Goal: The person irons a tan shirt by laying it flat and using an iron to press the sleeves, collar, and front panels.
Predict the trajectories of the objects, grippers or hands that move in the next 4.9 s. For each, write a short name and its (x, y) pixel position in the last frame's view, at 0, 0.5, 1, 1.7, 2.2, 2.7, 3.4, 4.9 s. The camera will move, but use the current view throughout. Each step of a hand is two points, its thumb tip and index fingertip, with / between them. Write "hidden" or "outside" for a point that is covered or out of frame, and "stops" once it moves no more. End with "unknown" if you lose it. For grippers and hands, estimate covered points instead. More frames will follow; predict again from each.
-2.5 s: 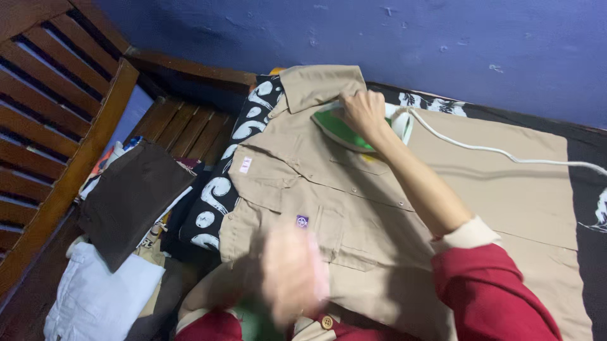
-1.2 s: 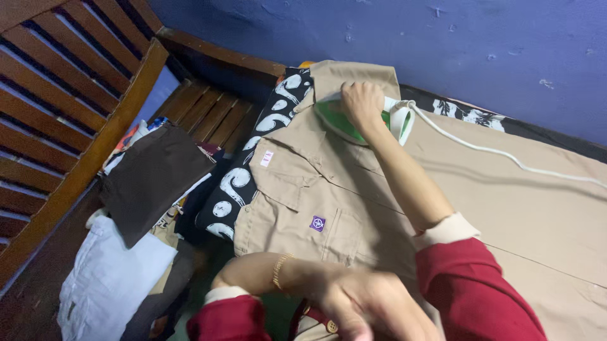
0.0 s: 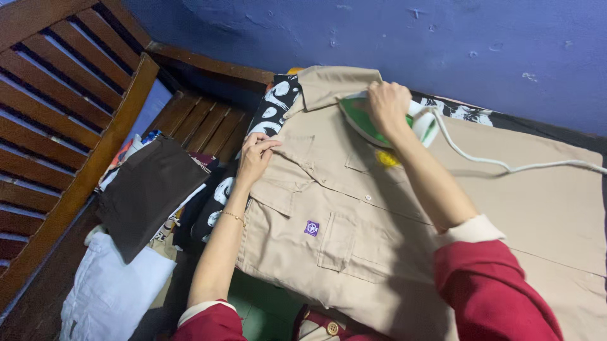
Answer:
green and white iron: (385, 122) (400, 124) (549, 179) (454, 163) (586, 195) (518, 205) (374, 129) (324, 145)
left hand: (270, 150)/(279, 142) (273, 152)/(284, 143) (275, 150)/(286, 143) (288, 143)/(285, 140) (288, 143)/(287, 140) (285, 141)/(284, 140) (283, 143)/(280, 133) (261, 137)/(257, 139)
right hand: (356, 106)/(376, 100) (371, 112)/(394, 104) (514, 148)/(550, 153) (429, 142)/(455, 140) (550, 160)/(589, 168) (475, 183)/(508, 178) (347, 116)/(367, 106) (296, 138)/(315, 128)

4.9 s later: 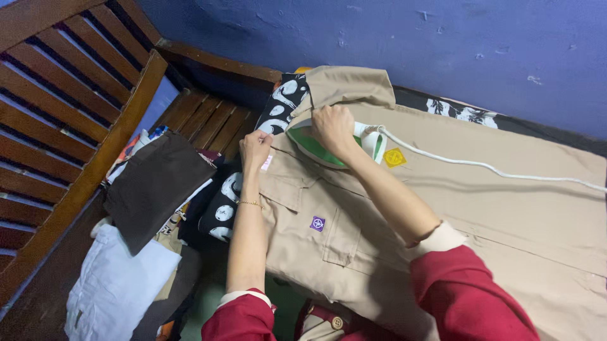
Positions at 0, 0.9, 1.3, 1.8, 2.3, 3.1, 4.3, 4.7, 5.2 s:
green and white iron: (335, 143) (351, 152) (390, 152) (363, 132) (434, 135) (588, 220) (555, 215) outside (599, 294)
left hand: (271, 134)/(267, 136) (271, 132)/(271, 134) (279, 131)/(270, 135) (284, 134)/(273, 134) (285, 136)/(274, 136) (291, 136)/(279, 134) (289, 133)/(278, 132) (287, 133)/(283, 130) (352, 203)/(351, 191)
right hand: (307, 135)/(325, 126) (317, 145)/(338, 135) (357, 138)/(382, 130) (333, 121)/(352, 110) (402, 117)/(428, 111) (551, 182)/(594, 196) (515, 188)/(553, 188) (594, 248)/outside (550, 261)/(597, 269)

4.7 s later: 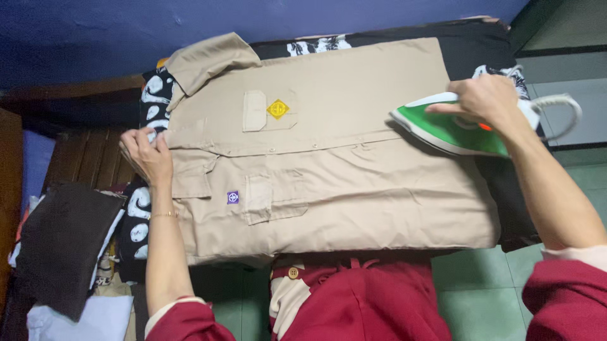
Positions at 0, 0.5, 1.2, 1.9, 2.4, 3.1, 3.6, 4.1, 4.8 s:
green and white iron: (465, 124) (447, 146) (457, 160) (472, 185) (533, 162) (535, 152) (531, 148) (534, 147) (530, 148)
tan shirt with badges: (316, 150) (316, 150) (312, 147) (316, 151) (322, 144) (324, 148) stops
left hand: (161, 138)/(154, 137) (241, 171)/(234, 162) (389, 248)/(395, 240) (390, 240)/(387, 235) (410, 136)/(414, 134) (451, 129)/(449, 128) (459, 131)/(454, 128) (465, 135)/(458, 130) (432, 134)/(440, 127)
right hand: (429, 113)/(463, 104) (407, 138)/(440, 128) (416, 148)/(450, 141) (432, 170)/(467, 165) (505, 131)/(542, 138) (502, 126)/(540, 128) (498, 122)/(535, 125) (499, 120)/(536, 124) (495, 122)/(530, 125)

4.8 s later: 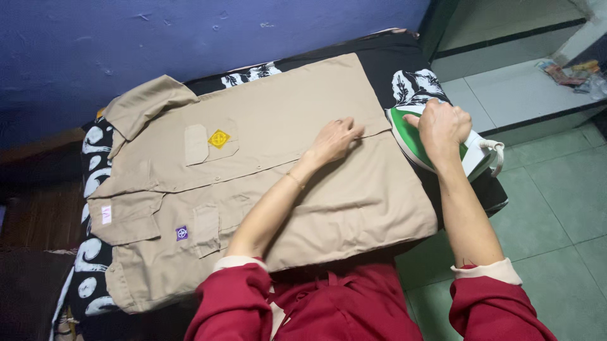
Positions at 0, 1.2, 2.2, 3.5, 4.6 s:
green and white iron: (437, 138) (413, 176) (340, 181) (400, 173) (277, 213)
tan shirt with badges: (261, 169) (258, 175) (251, 175) stops
left hand: (353, 141)/(359, 133) (292, 159)/(291, 158) (299, 276)/(298, 268) (140, 245)/(113, 247) (118, 257)/(112, 269)
right hand: (405, 120)/(433, 118) (380, 170)/(407, 157) (304, 183)/(327, 165) (364, 171)/(390, 159) (249, 224)/(269, 200)

